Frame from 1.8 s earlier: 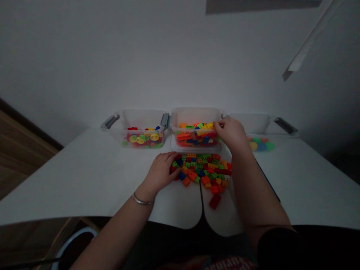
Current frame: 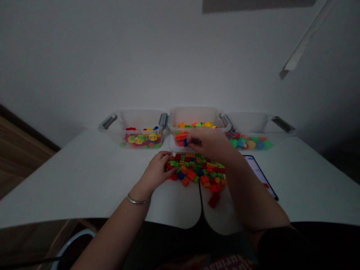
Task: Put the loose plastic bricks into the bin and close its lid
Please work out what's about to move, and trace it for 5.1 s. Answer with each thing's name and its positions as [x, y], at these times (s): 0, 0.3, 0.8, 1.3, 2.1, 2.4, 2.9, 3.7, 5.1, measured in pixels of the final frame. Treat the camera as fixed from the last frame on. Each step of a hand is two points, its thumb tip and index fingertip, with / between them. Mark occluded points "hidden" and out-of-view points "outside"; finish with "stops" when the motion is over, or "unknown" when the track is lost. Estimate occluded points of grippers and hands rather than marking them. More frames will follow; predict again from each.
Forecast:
small blue brick: [185, 143] [206, 119] [212, 126] hidden hidden hidden hidden hidden hidden
small green brick: [173, 163] [173, 163] [173, 161] [172, 159] [174, 156] [175, 156] [177, 156] [215, 121] hidden
left hand: [175, 168]/[174, 160] [174, 168]/[175, 161] [173, 166]/[176, 157] [173, 162]/[175, 156] [175, 161]/[171, 149] [173, 161]/[171, 156] [172, 161]/[173, 156] [170, 162]/[169, 156] [172, 160]/[171, 156]
right hand: [191, 143]/[188, 145] [210, 122]/[206, 122] [214, 124]/[214, 126] [207, 122]/[203, 121] [176, 158]/[173, 155] [177, 158]/[175, 155] [181, 157]/[176, 154] [218, 121]/[218, 121] [174, 154]/[171, 147]

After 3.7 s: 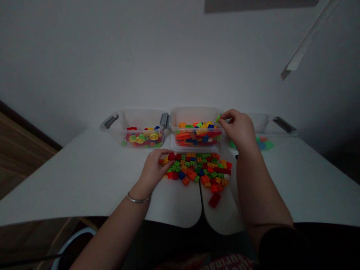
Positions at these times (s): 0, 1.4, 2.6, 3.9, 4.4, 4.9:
dark red brick: [172, 157] [173, 156] [206, 121] hidden hidden hidden
dark red brick: [178, 157] [178, 157] [178, 157] [178, 157] [182, 155] [183, 149]
right hand: [221, 120]/[220, 120] [177, 152]/[173, 145] [205, 124]/[206, 122] [184, 150]/[181, 148] [184, 156]/[181, 155] [184, 151]/[181, 150]

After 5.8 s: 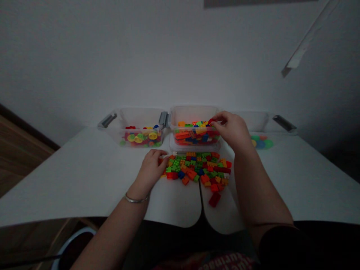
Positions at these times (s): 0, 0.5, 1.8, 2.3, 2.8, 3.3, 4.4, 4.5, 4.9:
orange brick: hidden hidden [177, 152] [177, 152] [189, 130] [210, 122] hidden hidden hidden
yellow brick: hidden hidden [170, 156] [171, 155] [173, 152] [169, 151] [174, 151] stops
left hand: [167, 157]/[167, 155] [166, 177]/[165, 165] [175, 156]/[174, 150] [176, 156]/[173, 150] [174, 154]/[170, 149] [170, 154]/[166, 150] [172, 154]/[170, 148] [172, 154]/[171, 148] [175, 153]/[172, 148]
right hand: [213, 123]/[212, 121] [212, 124]/[211, 124] [180, 154]/[178, 151] [181, 153]/[179, 152] [193, 133]/[191, 130] [210, 122]/[206, 124] [199, 125]/[195, 124] [193, 131]/[189, 129] [178, 147]/[178, 147]

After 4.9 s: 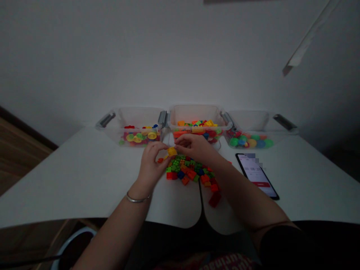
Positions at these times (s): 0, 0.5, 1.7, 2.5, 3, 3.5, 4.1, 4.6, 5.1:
yellow brick: [172, 151] [171, 152] [213, 123] hidden hidden hidden hidden hidden hidden
small orange brick: [160, 160] [160, 160] hidden [160, 151] [168, 151] [170, 151] [188, 136] [216, 127] hidden
left hand: [172, 154]/[168, 149] [171, 154]/[168, 150] [157, 158]/[155, 160] [162, 153]/[161, 152] [165, 149]/[161, 146] [170, 150]/[165, 148] [160, 153]/[159, 153] [167, 163]/[164, 156] [161, 171]/[164, 163]
right hand: [174, 148]/[174, 148] [171, 152]/[172, 150] [214, 124]/[212, 122] [201, 122]/[198, 119] [172, 153]/[169, 148] [171, 155]/[168, 150] [190, 137]/[186, 134] [217, 127]/[217, 125] [215, 127]/[215, 131]

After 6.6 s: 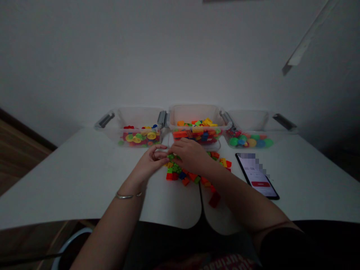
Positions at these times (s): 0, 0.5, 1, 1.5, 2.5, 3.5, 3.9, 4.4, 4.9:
small green brick: [170, 157] [171, 158] [201, 121] hidden hidden hidden hidden hidden hidden
yellow brick: [165, 163] [165, 163] [165, 163] [161, 159] [160, 158] [170, 152] [183, 130] [216, 117] [211, 122]
left hand: [171, 160]/[166, 149] [170, 157]/[167, 151] [164, 158]/[163, 154] [163, 161]/[161, 156] [163, 160]/[158, 158] [169, 157]/[169, 153] [168, 158]/[170, 156] [165, 160]/[167, 156] [165, 162]/[170, 156]
right hand: [173, 158]/[169, 155] [173, 158]/[170, 155] [202, 124]/[199, 120] [211, 123]/[210, 125] [188, 131]/[186, 130] [173, 154]/[170, 150] [188, 131]/[184, 125] [217, 117]/[216, 116] [209, 120]/[211, 120]

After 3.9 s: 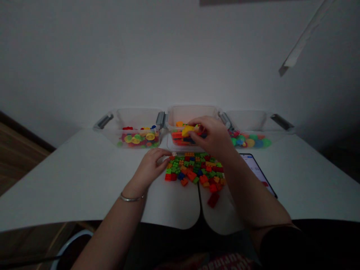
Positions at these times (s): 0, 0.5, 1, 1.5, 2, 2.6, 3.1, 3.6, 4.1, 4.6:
yellow brick: [187, 130] [218, 117] [212, 122] [213, 123] hidden hidden hidden hidden hidden hidden
small yellow brick: hidden [170, 159] [170, 159] [170, 159] [166, 157] [173, 155] [174, 157] [208, 117] [218, 116] hidden
left hand: [170, 159]/[172, 156] [167, 160]/[169, 156] [166, 162]/[172, 157] [167, 161]/[169, 157] [168, 159]/[166, 151] [172, 156]/[167, 147] [172, 157]/[170, 149] [167, 162]/[173, 158] [165, 164]/[170, 162] [163, 164]/[167, 161]
right hand: [191, 132]/[187, 126] [218, 118]/[217, 117] [211, 121]/[212, 121] [209, 122]/[211, 117] [192, 132]/[189, 130] [174, 159]/[170, 155] [173, 157]/[172, 154] [209, 120]/[205, 116] [220, 117]/[219, 116] [217, 121]/[216, 123]

